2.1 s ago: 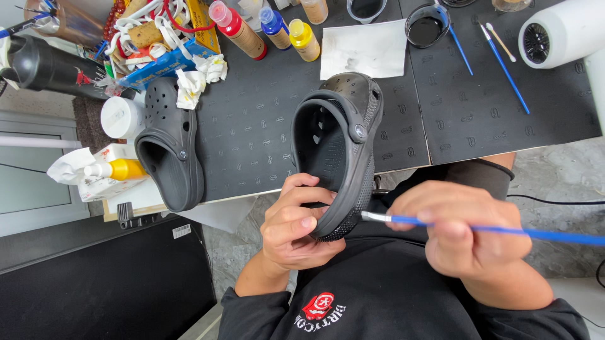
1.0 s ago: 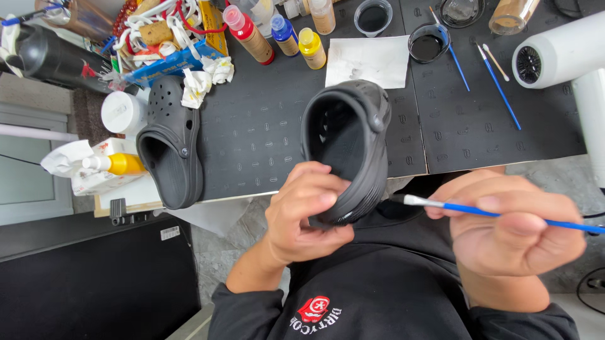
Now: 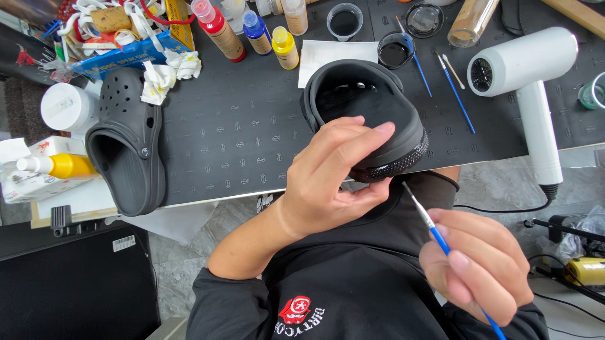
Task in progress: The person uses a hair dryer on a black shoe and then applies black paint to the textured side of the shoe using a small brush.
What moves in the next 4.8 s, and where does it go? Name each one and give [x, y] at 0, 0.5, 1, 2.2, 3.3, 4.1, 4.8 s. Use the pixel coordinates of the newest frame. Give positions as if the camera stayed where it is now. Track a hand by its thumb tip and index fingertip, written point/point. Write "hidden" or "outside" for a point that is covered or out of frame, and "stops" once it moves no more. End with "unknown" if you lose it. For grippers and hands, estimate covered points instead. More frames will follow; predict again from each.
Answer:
black clog shoe: [364, 115] [359, 120] [370, 113] [360, 108] [365, 110] [367, 102] [366, 102]
blue-handled flat paintbrush: [454, 259] [502, 253] [508, 241] [435, 237] [473, 234] [452, 228] [428, 239]
left hand: [385, 171]/[385, 131] [391, 162]/[388, 117] [401, 154]/[363, 101] [407, 152]/[360, 110] [413, 148]/[369, 117] [417, 141]/[383, 120] [413, 138]/[382, 117]
right hand: [446, 270]/[460, 249] [514, 286]/[524, 233] [501, 254]/[525, 215] [428, 238]/[451, 217] [469, 253]/[496, 227] [431, 209]/[445, 202] [407, 228]/[425, 213]

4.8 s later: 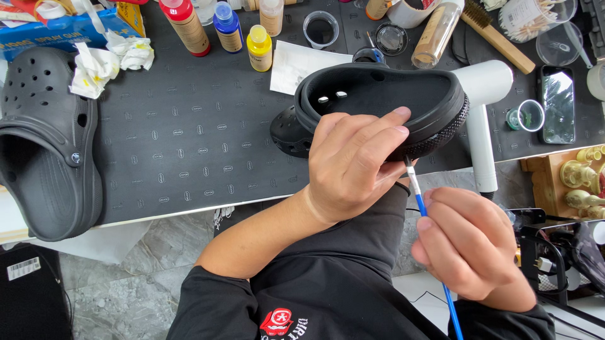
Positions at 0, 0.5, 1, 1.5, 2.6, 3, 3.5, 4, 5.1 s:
black clog shoe: [372, 111] [373, 111] [374, 110] [375, 110] [371, 108] [370, 108] [372, 109] [379, 122] [383, 145]
blue-handled flat paintbrush: [434, 247] [457, 242] [436, 246] [512, 246] [495, 243] [488, 242] [497, 247] [544, 241] [598, 223]
left hand: [409, 150]/[400, 127] [413, 153]/[397, 128] [413, 149]/[398, 126] [413, 149]/[398, 126] [410, 148]/[397, 124] [410, 148]/[397, 125] [410, 153]/[394, 129] [405, 171]/[392, 150] [399, 198]/[394, 181]
right hand: [411, 238]/[430, 223] [432, 223]/[447, 216] [414, 226]/[432, 217] [485, 233]/[494, 196] [454, 214]/[471, 192] [450, 209]/[471, 193] [467, 219]/[479, 197] [540, 243]/[518, 200] [597, 220]/[548, 185]

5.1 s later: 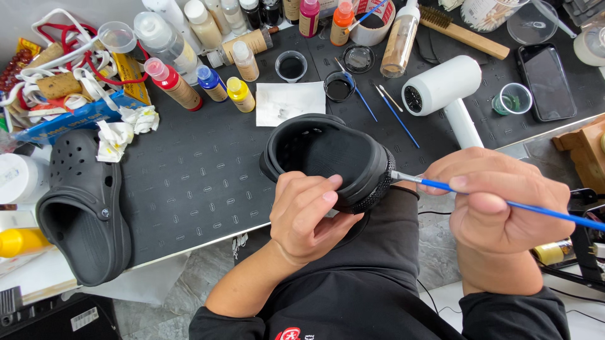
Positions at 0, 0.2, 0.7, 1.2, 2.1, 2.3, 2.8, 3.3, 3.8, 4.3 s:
black clog shoe: [329, 162] [329, 168] [325, 185] [313, 199] [297, 199] [294, 202] [292, 203] [285, 205] [286, 200] [281, 198]
blue-handled flat paintbrush: [496, 201] [503, 199] [506, 193] [476, 190] [452, 209] [447, 194] [449, 193] [430, 209] [428, 232] [435, 235]
left hand: [363, 205]/[331, 194] [363, 211]/[327, 202] [355, 231]/[316, 228] [336, 240]/[305, 236] [306, 243]/[277, 233] [304, 247]/[272, 234] [298, 249]/[261, 237] [291, 259]/[243, 244] [291, 248]/[246, 234] [288, 245]/[244, 230]
right hand: [482, 200]/[461, 173] [511, 209]/[470, 181] [484, 192]/[447, 176] [458, 190]/[423, 189] [435, 212]/[401, 205] [438, 201]/[403, 194] [438, 198]/[403, 191] [423, 216]/[393, 210] [415, 236]/[388, 219] [425, 242]/[390, 220]

